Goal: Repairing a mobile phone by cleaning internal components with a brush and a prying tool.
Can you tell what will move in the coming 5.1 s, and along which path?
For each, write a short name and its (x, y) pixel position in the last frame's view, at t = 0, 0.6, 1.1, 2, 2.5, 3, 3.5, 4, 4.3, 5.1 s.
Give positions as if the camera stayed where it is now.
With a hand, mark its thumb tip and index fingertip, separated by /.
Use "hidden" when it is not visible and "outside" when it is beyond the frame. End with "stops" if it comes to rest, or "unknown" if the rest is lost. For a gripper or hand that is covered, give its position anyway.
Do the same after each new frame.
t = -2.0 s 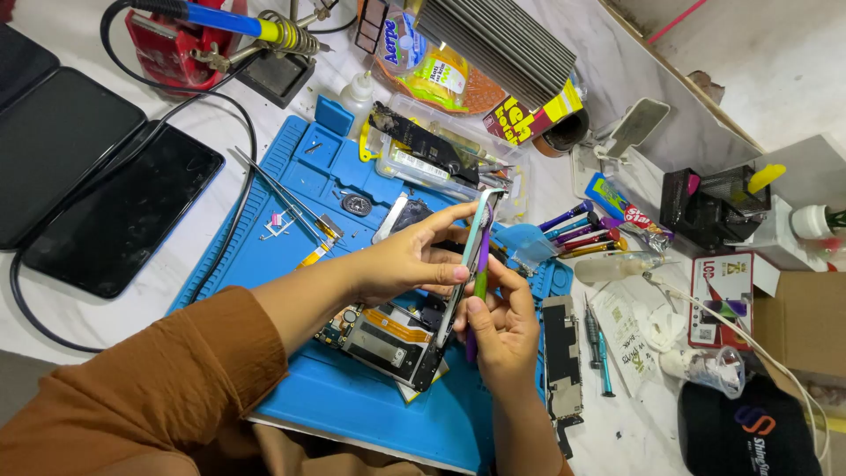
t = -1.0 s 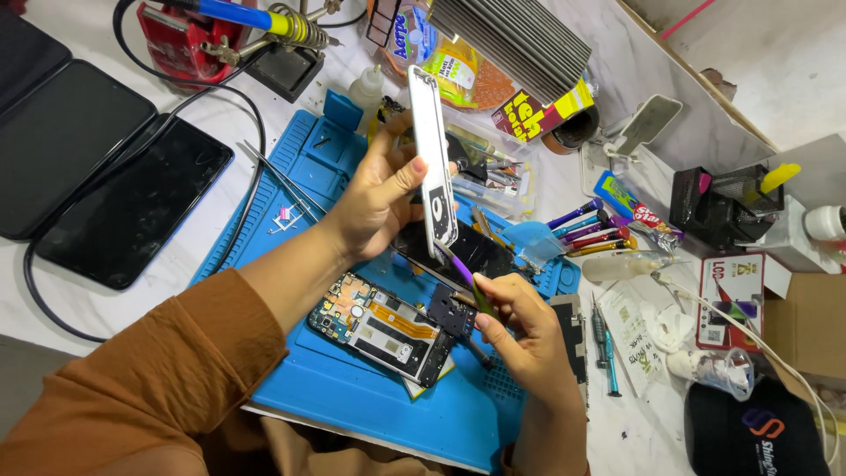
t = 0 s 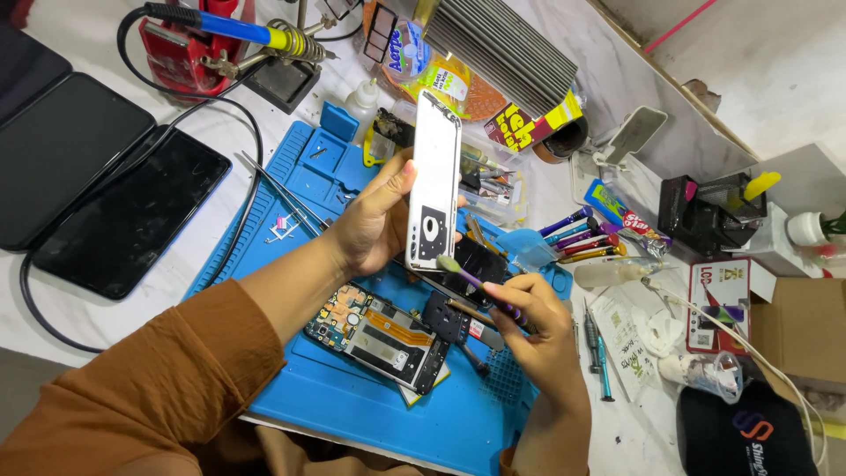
mint green phone back cover with white interior: (435, 180) (444, 194) (450, 210) (455, 221) (453, 219) (451, 219) (447, 235) (447, 241) (448, 250) (450, 256)
purple and green toothbrush: (485, 288) (497, 283) (502, 284) (517, 276) (505, 280) (507, 277) (532, 266) (530, 272) (511, 287) (497, 289)
left hand: (416, 168)/(440, 153) (424, 180)/(448, 161) (433, 186)/(458, 175) (446, 212)/(465, 186) (446, 210)/(463, 184) (444, 205)/(467, 188) (451, 205)/(483, 206) (450, 212)/(479, 222) (445, 221)/(469, 251) (456, 223)/(476, 260)
right hand: (494, 309)/(487, 287) (497, 300)/(495, 274) (508, 297)/(504, 275) (520, 289)/(520, 267) (510, 295)/(505, 273) (512, 292)/(507, 270) (533, 279)/(534, 259) (539, 278)/(532, 262) (517, 287)/(505, 277) (509, 287)/(495, 281)

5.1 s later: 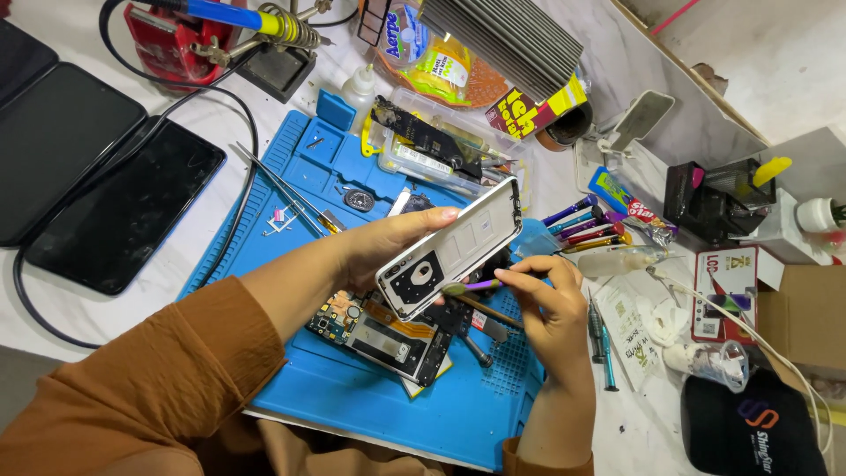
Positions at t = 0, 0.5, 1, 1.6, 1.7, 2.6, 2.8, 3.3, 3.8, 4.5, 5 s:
mint green phone back cover with white interior: (451, 249) (449, 245) (452, 248) (451, 249) (450, 250) (444, 259) (444, 271) (447, 268) (440, 254) stops
purple and green toothbrush: (500, 282) (516, 273) (512, 270) (526, 264) (531, 264) (555, 250) (554, 249) (585, 248) (539, 249) (516, 248) (514, 247)
left hand: (457, 215)/(478, 252) (452, 213)/(473, 250) (459, 222)/(483, 231) (459, 224)/(483, 235) (456, 225)/(481, 234) (457, 220)/(472, 272) (457, 234)/(465, 288) (462, 239)/(486, 245) (451, 218)/(475, 258) (455, 213)/(476, 270) (457, 235)/(475, 248)
right hand: (512, 280)/(498, 274) (526, 273)/(515, 262) (530, 270)/(512, 261) (540, 265)/(525, 257) (545, 265)/(530, 257) (565, 256)/(558, 241) (563, 255)/(559, 240) (574, 264)/(581, 253) (534, 265)/(543, 246) (522, 259)/(520, 244) (519, 258)/(519, 243)

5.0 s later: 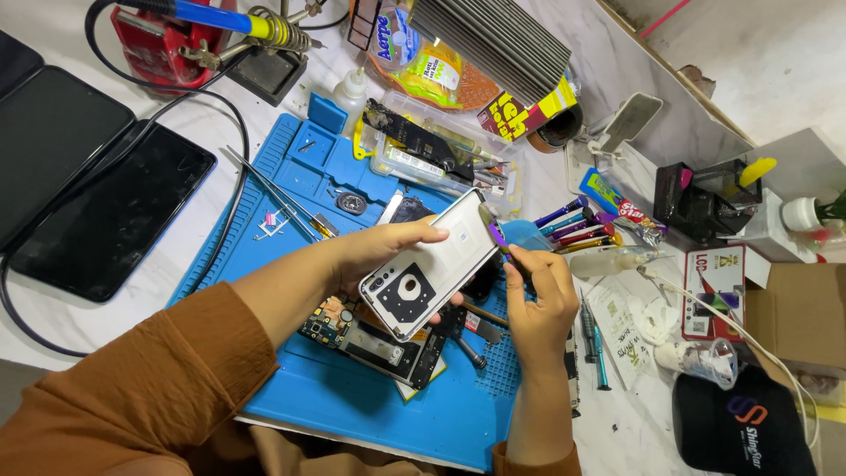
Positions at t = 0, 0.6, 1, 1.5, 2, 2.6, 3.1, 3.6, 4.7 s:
purple and green toothbrush: (506, 250) (537, 255) (526, 254) (532, 255) (527, 252) (518, 253) (552, 256) (500, 253) (541, 249)
left hand: (449, 238)/(468, 250) (442, 247)/(464, 253) (440, 250)/(467, 248) (437, 251)/(467, 231) (438, 252)/(465, 237) (438, 254)/(463, 241) (436, 251)/(461, 237) (439, 256)/(459, 252) (436, 245)/(454, 223)
right hand: (511, 260)/(511, 245) (530, 258)/(539, 245) (523, 260)/(529, 247) (546, 263)/(529, 248) (540, 260)/(525, 246) (522, 257)/(521, 243) (544, 257)/(556, 244) (499, 258)/(501, 242) (537, 257)/(544, 243)

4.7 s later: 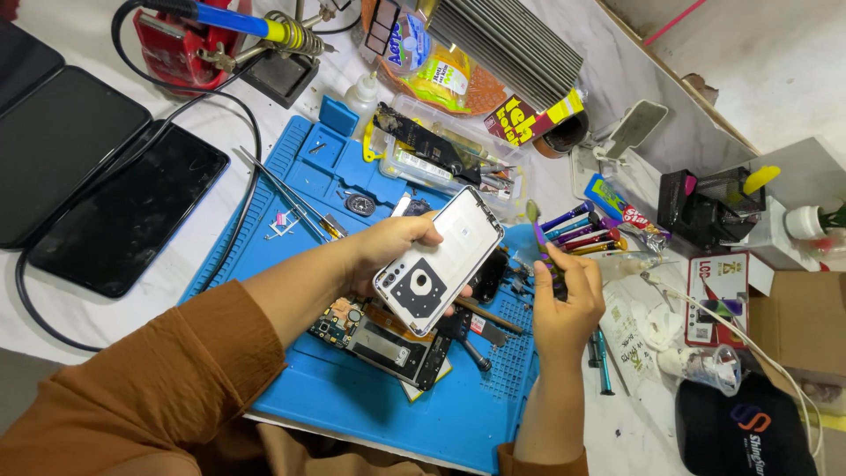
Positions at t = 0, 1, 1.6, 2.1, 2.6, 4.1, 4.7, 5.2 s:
purple and green toothbrush: (546, 253) (522, 259) (519, 261) (532, 255) (538, 254) (507, 257) (519, 260) (537, 253)
left hand: (443, 247)/(461, 226) (441, 248)/(457, 224) (443, 245)/(461, 220) (440, 250)/(462, 226) (442, 254)/(462, 232) (448, 267)/(477, 243) stops
right hand: (542, 260)/(549, 246) (521, 263)/(522, 246) (515, 265)/(518, 247) (530, 258)/(533, 243) (534, 259)/(540, 244) (505, 266)/(511, 249) (513, 262)/(520, 247) (538, 257)/(542, 248)

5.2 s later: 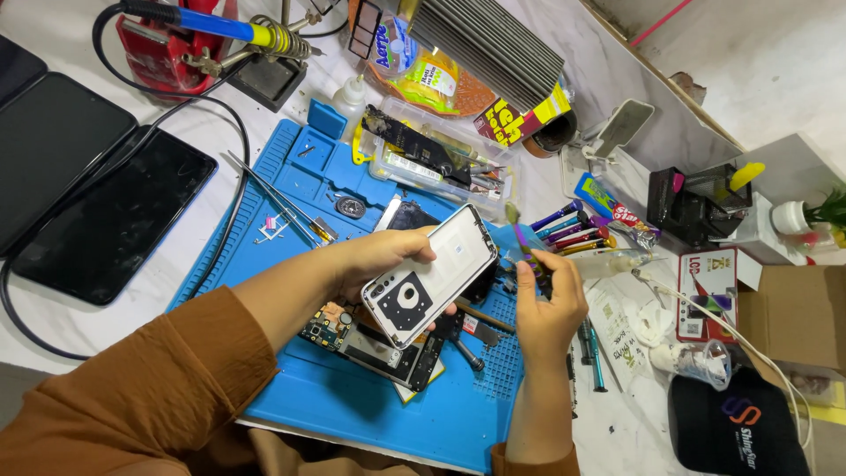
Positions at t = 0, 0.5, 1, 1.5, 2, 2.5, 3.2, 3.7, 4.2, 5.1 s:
mint green phone back cover with white interior: (430, 275) (429, 275) (431, 275) (429, 272) (428, 264) (426, 264) (465, 237) (460, 232) stops
purple and green toothbrush: (527, 254) (527, 256) (516, 259) (559, 253) (510, 258) (503, 258) (541, 295) (512, 297) (513, 297) (502, 291)
left hand: (433, 268)/(463, 245) (438, 264)/(467, 240) (433, 268)/(464, 246) (438, 260)/(462, 243) (431, 254)/(451, 236) (432, 250)/(453, 224) (417, 223)/(460, 217) (413, 218)/(455, 213) stops
right hand: (529, 258)/(532, 249) (526, 264)/(530, 257) (515, 262)/(522, 258) (553, 261)/(559, 259) (506, 261)/(514, 258) (500, 260)/(506, 260) (534, 313)/(554, 292) (504, 311)/(519, 293) (504, 313)/(521, 289) (487, 309)/(511, 288)

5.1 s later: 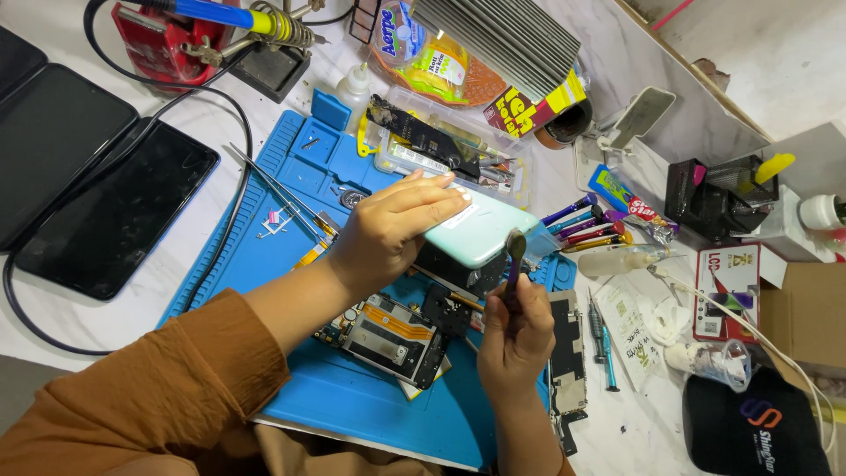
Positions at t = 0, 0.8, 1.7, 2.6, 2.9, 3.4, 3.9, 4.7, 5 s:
purple and green toothbrush: (512, 284) (538, 271) (548, 274) (524, 276) (524, 276) (552, 265) (535, 272) (506, 292) (507, 290)
right hand: (495, 303)/(521, 282) (519, 292)/(546, 270) (533, 287)/(558, 267) (508, 293)/(534, 271) (510, 293)/(534, 272) (542, 281)/(560, 260) (521, 289)/(542, 266) (495, 305)/(513, 287) (497, 300)/(515, 283)

